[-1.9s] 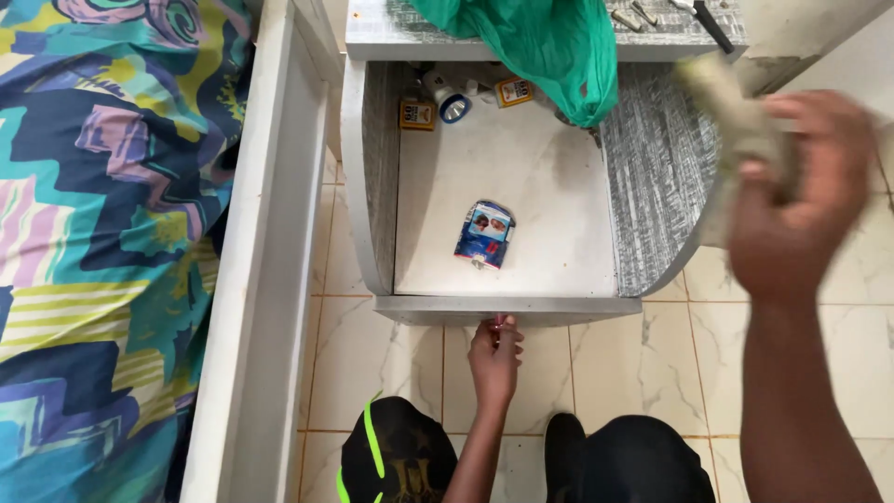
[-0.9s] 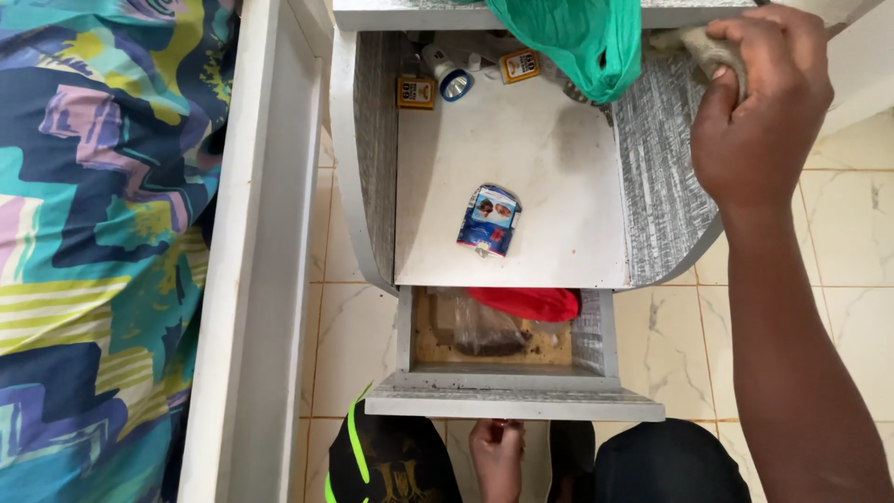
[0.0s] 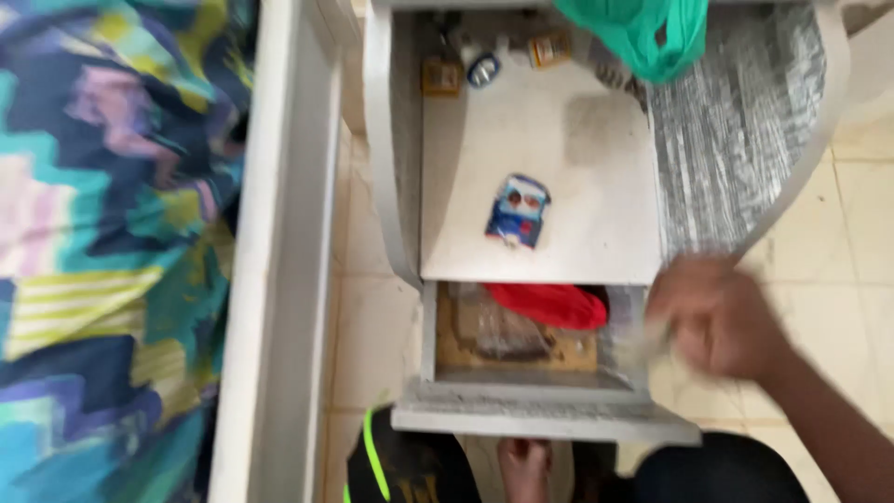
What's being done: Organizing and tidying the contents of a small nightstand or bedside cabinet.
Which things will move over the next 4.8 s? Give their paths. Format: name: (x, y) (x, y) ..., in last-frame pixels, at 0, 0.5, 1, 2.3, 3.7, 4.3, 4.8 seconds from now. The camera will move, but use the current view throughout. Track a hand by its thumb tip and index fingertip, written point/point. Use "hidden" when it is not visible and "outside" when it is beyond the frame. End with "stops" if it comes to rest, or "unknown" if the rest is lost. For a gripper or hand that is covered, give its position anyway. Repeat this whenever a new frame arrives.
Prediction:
beige cleaning rag: (643, 344) hidden hidden (577, 366) (569, 373) (678, 422) (671, 408)
wide grey drawer with red knob: (534, 384) (547, 375) (546, 380) (542, 380) (544, 384) (527, 340) (531, 292)
red cloth: (550, 303) (502, 309) (517, 346) (514, 345) (518, 355) (518, 355) hidden
printed paper leaflet: hidden hidden (479, 290) (479, 290) (498, 309) hidden hidden
black cloth item: hidden hidden (548, 301) (531, 326) hidden hidden hidden
clear plastic bag with brown contents: (506, 331) (491, 345) (486, 355) (486, 356) hidden hidden hidden
left hand: (543, 436)/(537, 436) (548, 425)/(547, 419) (549, 425)/(547, 422) (546, 426)/(542, 422) (548, 435)/(543, 429) (540, 366)/(546, 374) (532, 305)/(538, 314)
right hand: (697, 319)/(671, 320) (528, 351)/(513, 323) (552, 382)/(549, 383) (567, 351)/(556, 350) (556, 366)/(525, 334) (692, 404)/(661, 352) (675, 388)/(660, 340)

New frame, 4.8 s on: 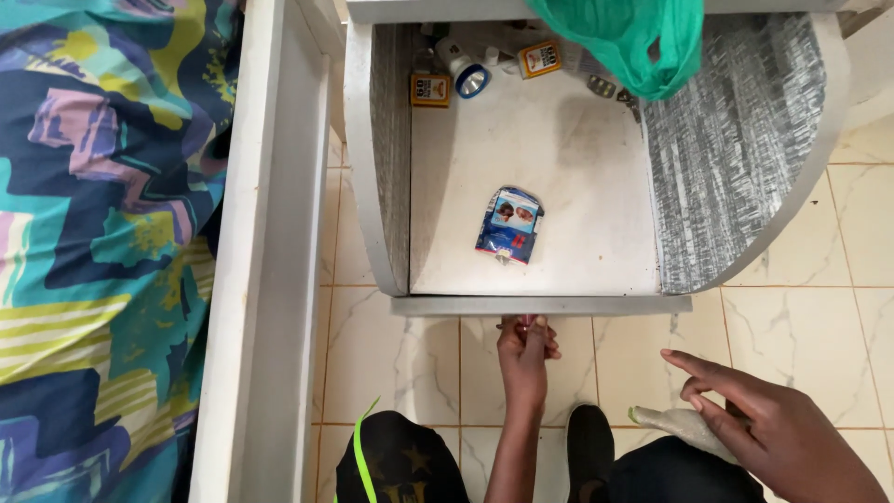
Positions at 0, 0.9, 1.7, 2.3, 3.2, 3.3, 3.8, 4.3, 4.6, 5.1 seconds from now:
beige cleaning rag: (687, 428) (626, 382) (593, 366) (600, 377) (569, 398) (568, 402) (526, 402) (472, 434) (373, 399) (372, 406)
grey drawer with red knob: hidden hidden (492, 348) (497, 390) (502, 391) (504, 392) (505, 399) (495, 404) stops
blue fabric bag: hidden hidden (510, 370) (510, 370) (512, 369) (511, 373) (517, 374) (464, 418) stops
left hand: (539, 319)/(545, 327) (516, 315)/(506, 316) (504, 376)/(501, 382) (500, 433)/(497, 436) (505, 428)/(503, 427) (506, 428)/(503, 427) (517, 446)/(503, 440) (475, 419)/(449, 381) (366, 383)/(355, 363) (358, 386)/(346, 368)
right hand: (692, 406)/(674, 356) (612, 360)/(598, 345) (582, 343)/(568, 327) (587, 352)/(571, 337) (541, 366)/(523, 359) (541, 368)/(523, 361) (501, 395)/(501, 388) (476, 374)/(455, 379) (481, 377)/(454, 357) (479, 380)/(473, 369)

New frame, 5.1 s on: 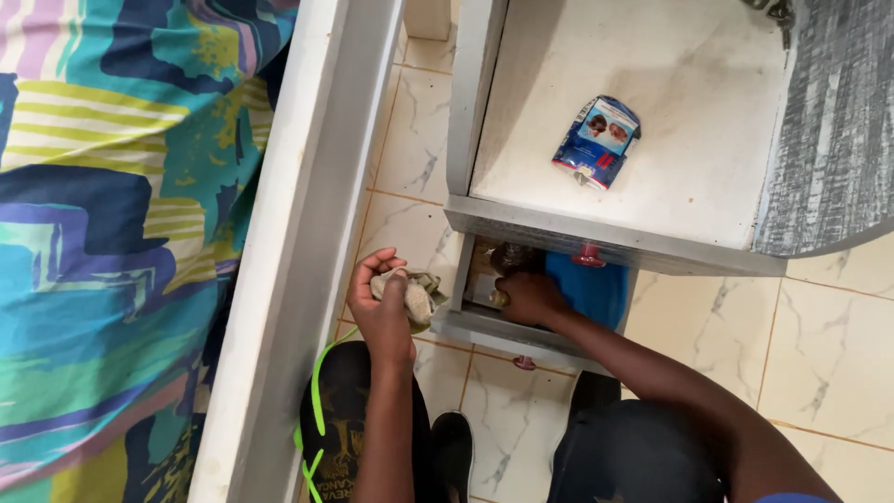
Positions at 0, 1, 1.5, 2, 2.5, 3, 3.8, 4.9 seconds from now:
beige cleaning rag: (412, 296) (417, 300) (420, 301) (422, 301) (426, 303) (464, 312) (464, 309) (527, 383)
small dark bottle with gold cap: (503, 298) (558, 304) (561, 304) (558, 303) (550, 297) (516, 292) (457, 249) (463, 230)
left hand: (401, 274)/(393, 253) (403, 279)/(398, 257) (404, 278)/(399, 257) (405, 280)/(402, 259) (411, 281)/(408, 260) (459, 296)/(461, 274) (460, 294)/(460, 272) (519, 360)/(509, 338)
right hand: (509, 309)/(504, 297) (616, 315)/(624, 283) (627, 316)/(633, 287) (620, 321)/(627, 293) (596, 322)/(604, 299) (553, 325)/(552, 296) (484, 283)/(482, 258) (463, 263)/(472, 239)

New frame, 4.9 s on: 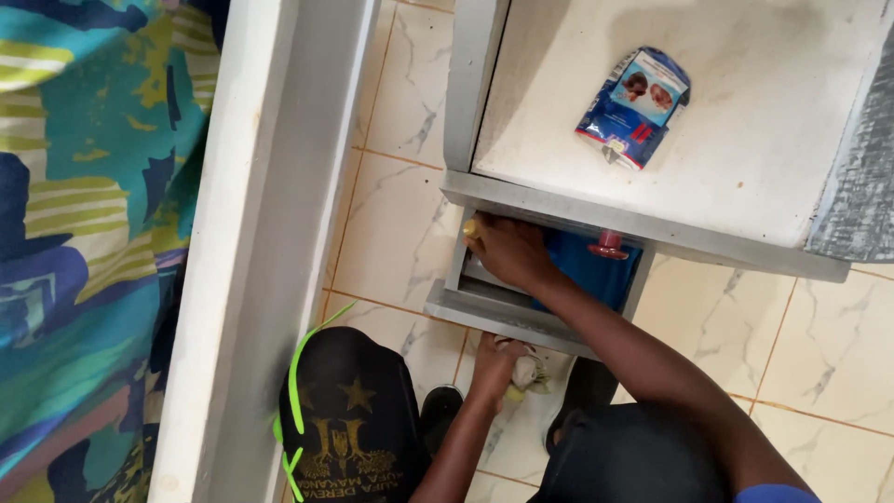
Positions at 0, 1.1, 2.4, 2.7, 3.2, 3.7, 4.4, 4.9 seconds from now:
beige cleaning rag: (528, 372) (536, 312) (531, 254) (535, 255) (535, 265) (531, 272) (533, 282) (518, 305)
small dark bottle with gold cap: (475, 231) (665, 279) (538, 267) hidden hidden hidden (533, 238) (533, 238)
blue fabric bag: (594, 270) (581, 262) (599, 250) (605, 251) (604, 256) (598, 259) (593, 270) (581, 258)
left hand: (521, 348)/(510, 323) (550, 285)/(534, 281) (565, 230)/(552, 217) (572, 231)/(567, 227) (567, 237)/(565, 241) (570, 244)/(556, 229) (559, 250)/(546, 253) (530, 277)/(529, 251)
right hand: (464, 245)/(475, 217) (649, 330)/(665, 302) (527, 317)/(519, 284) (513, 289)/(517, 284) (513, 279)/(508, 271) (600, 308)/(585, 286) (652, 333)/(636, 327) (639, 332)/(608, 319)

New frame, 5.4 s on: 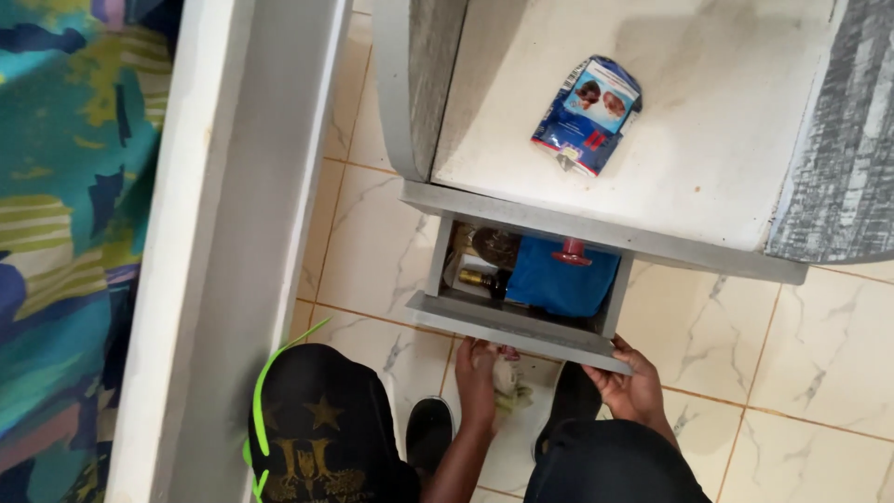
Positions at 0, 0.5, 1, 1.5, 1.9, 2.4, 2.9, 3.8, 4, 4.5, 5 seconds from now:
beige cleaning rag: (508, 381) (518, 372) (515, 343) (532, 296) (535, 277) (536, 287) (672, 275) (752, 74) (718, 110) (703, 160) (564, 161)
grey drawer with red knob: (522, 310) (529, 308) (531, 288) (554, 249) (564, 246) hidden hidden hidden hidden hidden hidden
blue printed packet: (587, 116) (587, 116) (587, 116) (587, 116) (587, 116) (587, 116) (587, 116) (587, 116) (596, 80) (555, 114) (397, 192)
left hand: (486, 352)/(482, 339) (508, 334)/(508, 330) (511, 312)/(516, 304) (529, 265)/(534, 237) (530, 246)/(538, 223) (518, 260)/(499, 243) (627, 280)/(619, 247) (642, 93)/(628, 15) (642, 94)/outside (598, 119)/outside (407, 169)/(376, 119)
right hand: (619, 352)/(604, 331) (625, 346)/(616, 332) (634, 319)/(624, 309) (619, 276)/(641, 252) (612, 265)/(647, 232) (593, 287)/(604, 271) (657, 311)/(655, 256) (779, 97)/(779, 60) (774, 124)/(756, 98) (769, 156)/(731, 148) (615, 168)/(594, 158)

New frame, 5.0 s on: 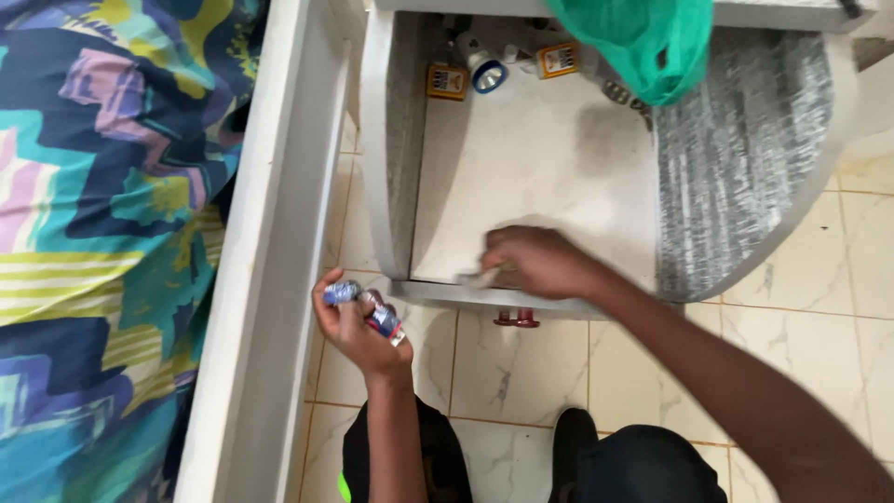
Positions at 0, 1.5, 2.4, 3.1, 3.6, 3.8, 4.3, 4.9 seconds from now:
beige cleaning rag: (479, 277) (476, 291) (736, 332) (593, 221) (585, 248) (589, 234) (579, 251) (460, 250)
blue printed packet: (365, 309) (383, 289) (347, 275) (354, 278) (354, 279) (352, 277) (349, 262) (353, 263)
left hand: (365, 303)/(339, 272) (373, 288)/(348, 264) (377, 275)/(349, 261) (373, 279)/(347, 262) (375, 278)/(347, 262) (373, 278)/(347, 263) (366, 269)/(342, 252) (367, 264)/(347, 261)
right hand: (515, 277)/(500, 272) (507, 306)/(476, 310) (737, 345)/(766, 306) (606, 238)/(610, 237) (613, 239)/(609, 245) (610, 235)/(613, 237) (592, 261)/(600, 253) (471, 255)/(469, 245)

